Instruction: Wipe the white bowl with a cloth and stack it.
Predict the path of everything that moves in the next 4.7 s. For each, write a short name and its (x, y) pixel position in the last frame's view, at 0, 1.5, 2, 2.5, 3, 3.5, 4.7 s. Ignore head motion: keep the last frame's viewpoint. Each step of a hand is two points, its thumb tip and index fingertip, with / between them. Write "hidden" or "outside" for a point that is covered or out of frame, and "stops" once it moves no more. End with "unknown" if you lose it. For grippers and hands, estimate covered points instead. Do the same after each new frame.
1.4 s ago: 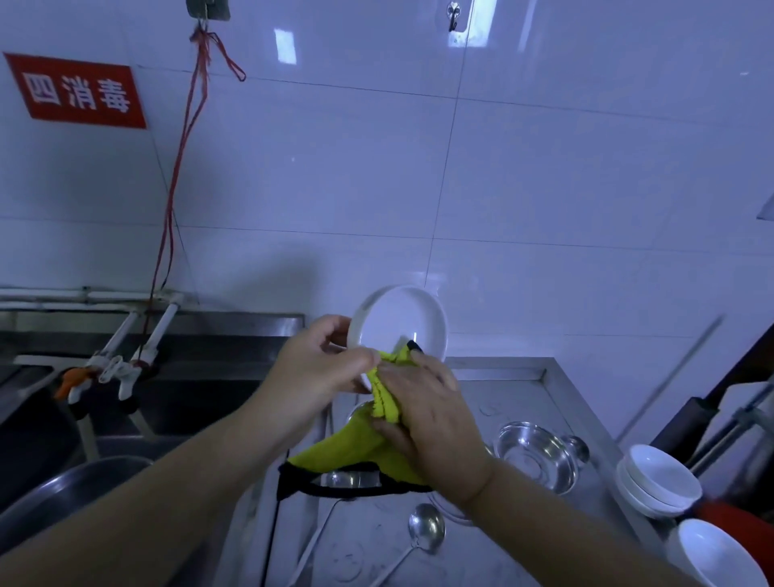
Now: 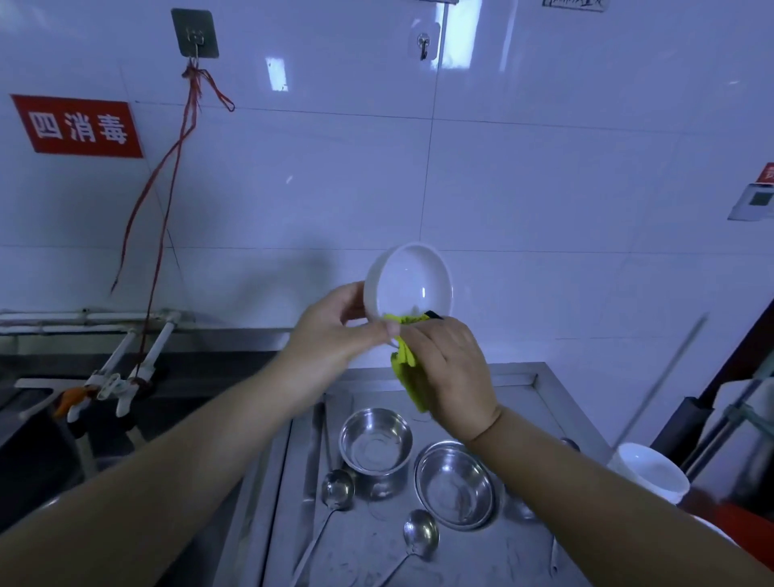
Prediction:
white ceramic bowl: (409, 288) (395, 339) (396, 321) (396, 318) (393, 312) (401, 315) (381, 352)
yellow and black cloth: (410, 359) (390, 427) (393, 418) (379, 418) (397, 388) (422, 361) (411, 398)
left hand: (399, 325)/(396, 300) (365, 349)/(390, 315) (368, 344)/(382, 314) (369, 340)/(383, 317) (368, 338)/(382, 318) (378, 337)/(392, 316) (360, 356)/(370, 358)
right hand: (409, 342)/(399, 319) (407, 368)/(390, 355) (412, 379)/(403, 333) (399, 378)/(378, 326) (401, 381)/(361, 337) (408, 356)/(370, 320) (431, 350)/(419, 314)

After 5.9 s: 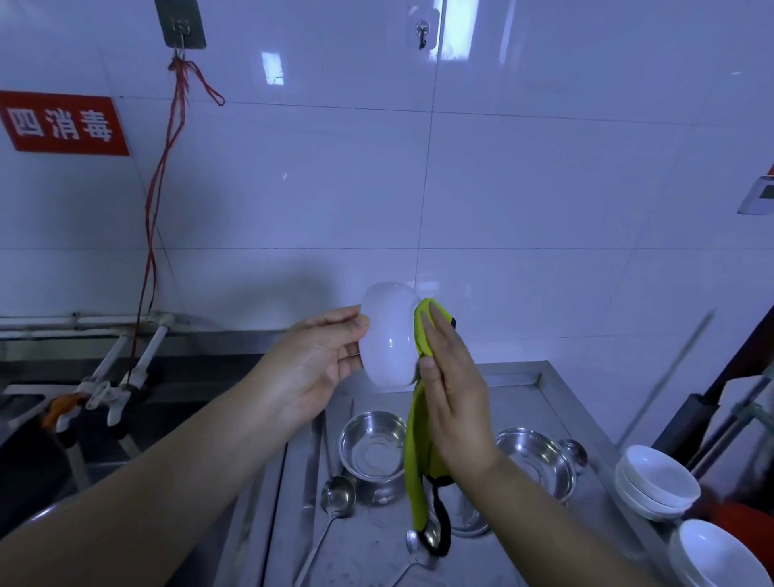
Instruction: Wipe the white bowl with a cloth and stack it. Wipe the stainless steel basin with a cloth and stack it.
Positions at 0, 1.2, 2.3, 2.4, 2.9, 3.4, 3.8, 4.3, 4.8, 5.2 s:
white ceramic bowl: (391, 335) (401, 322) (340, 375) (340, 378) (358, 416) (465, 473) (594, 543) outside outside outside
yellow and black cloth: (423, 411) (428, 389) (362, 470) (366, 469) (366, 519) outside outside outside outside outside
left hand: (370, 322)/(372, 310) (386, 317)/(396, 317) (311, 432)/(324, 449) (314, 443)/(329, 453) (333, 465)/(317, 480) (430, 526)/(422, 536) (575, 583)/(549, 584) outside outside outside
right hand: (425, 353)/(423, 312) (434, 361)/(429, 314) (385, 420)/(364, 399) (380, 419)/(362, 408) (375, 467)/(365, 455) (478, 541)/(471, 523) outside outside outside outside

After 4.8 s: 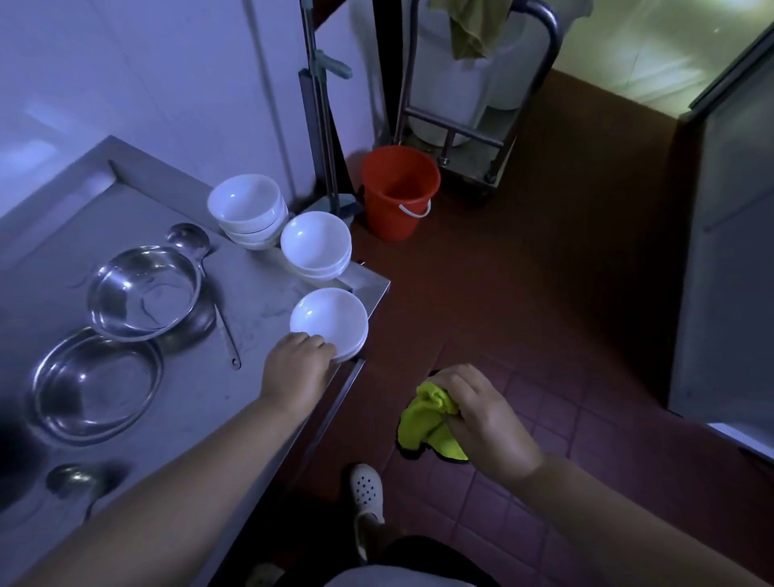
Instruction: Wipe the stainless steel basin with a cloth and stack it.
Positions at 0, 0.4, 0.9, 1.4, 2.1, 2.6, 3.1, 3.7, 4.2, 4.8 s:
white ceramic bowl: (329, 322) (327, 323) (311, 322) stops
yellow and black cloth: (428, 422) (378, 424) (130, 416) (93, 424) outside hidden outside hidden hidden hidden
stainless steel basin: (144, 292) (144, 292) (137, 290) (149, 298) outside outside hidden hidden hidden hidden
left hand: (301, 388)/(313, 381) (292, 386)/(312, 372) (86, 341)/(82, 342) (77, 346)/(86, 351) outside unknown
right hand: (456, 407)/(423, 382) (398, 412)/(365, 386) (155, 391)/(118, 372) (136, 408)/(79, 390) outside unknown

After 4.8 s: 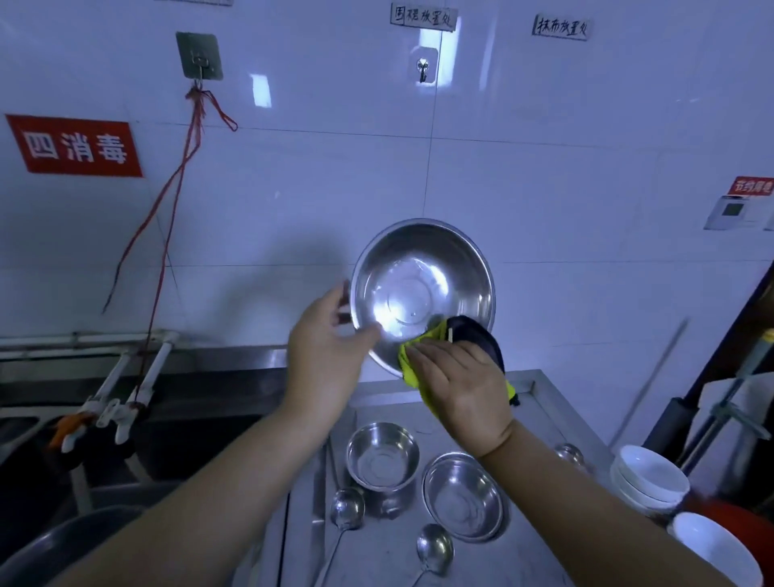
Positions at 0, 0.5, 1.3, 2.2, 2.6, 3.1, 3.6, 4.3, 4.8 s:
yellow and black cloth: (455, 349) (450, 360) (427, 414) (441, 445) (403, 415) (417, 427) (416, 413) (446, 416) (457, 429)
stainless steel basin: (422, 298) (417, 312) (431, 324) (386, 386) (409, 376) (420, 372) (422, 350) (409, 356) (405, 420)
left hand: (374, 329)/(378, 292) (356, 323)/(374, 292) (372, 353)/(389, 325) (331, 362)/(327, 364) (346, 368)/(341, 370) (353, 372)/(351, 371) (355, 354)/(354, 355) (337, 432)/(371, 422) (375, 398)/(386, 405)
right hand: (424, 359)/(413, 342) (425, 367)/(409, 351) (419, 389)/(404, 366) (446, 391)/(426, 363) (378, 419)/(388, 397) (395, 399)/(369, 376) (395, 437)/(376, 389) (452, 408)/(422, 398) (438, 391)/(440, 352)

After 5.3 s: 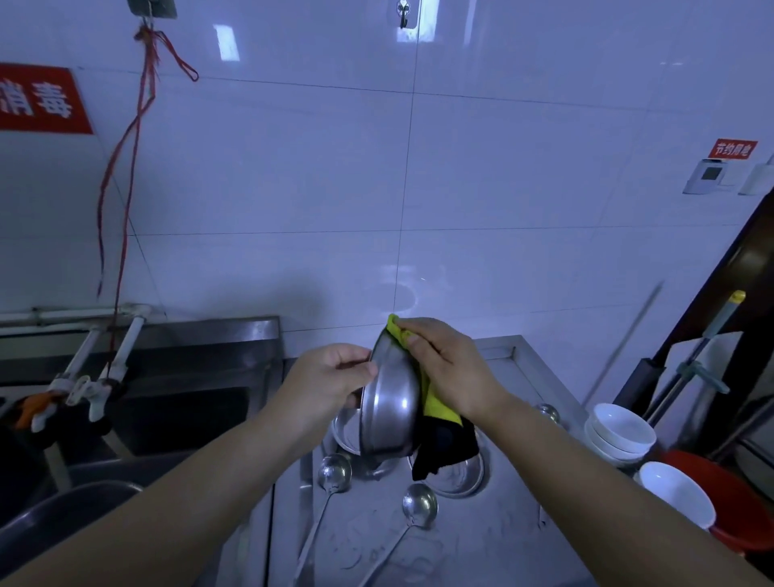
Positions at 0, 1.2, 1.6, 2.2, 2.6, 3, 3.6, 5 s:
yellow and black cloth: (435, 411) (412, 347) (417, 380) (420, 340) (395, 406) (328, 419) (460, 441) (529, 409)
stainless steel basin: (391, 397) (374, 311) (359, 321) (379, 370) (353, 374) (302, 433) (367, 427) (506, 362)
left hand: (373, 368)/(383, 363) (334, 338)/(345, 330) (304, 335)/(319, 329) (352, 339)/(364, 347) (318, 342)/(333, 346) (295, 384)/(298, 401) (359, 410)/(362, 416) (477, 368)/(480, 368)
right hand: (410, 332)/(393, 319) (380, 362)/(365, 323) (437, 324)/(427, 288) (386, 323)/(369, 308) (395, 362)/(386, 326) (310, 383)/(300, 371) (466, 406)/(452, 387) (530, 388)/(515, 377)

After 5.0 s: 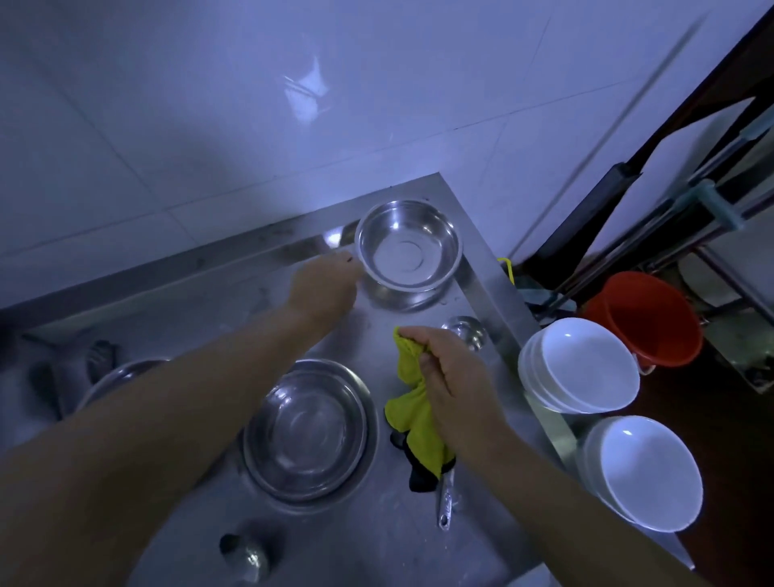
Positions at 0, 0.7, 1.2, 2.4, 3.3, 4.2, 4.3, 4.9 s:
yellow and black cloth: (417, 411) (303, 470) (273, 551) hidden hidden hidden hidden hidden
stainless steel basin: (127, 390) (161, 424) (164, 427) hidden hidden hidden hidden hidden
left hand: (344, 282)/(355, 274) (50, 458)/(37, 476) (49, 476)/(41, 491) unknown
right hand: (424, 355)/(396, 331) (299, 404)/(263, 390) (264, 473)/(227, 460) unknown

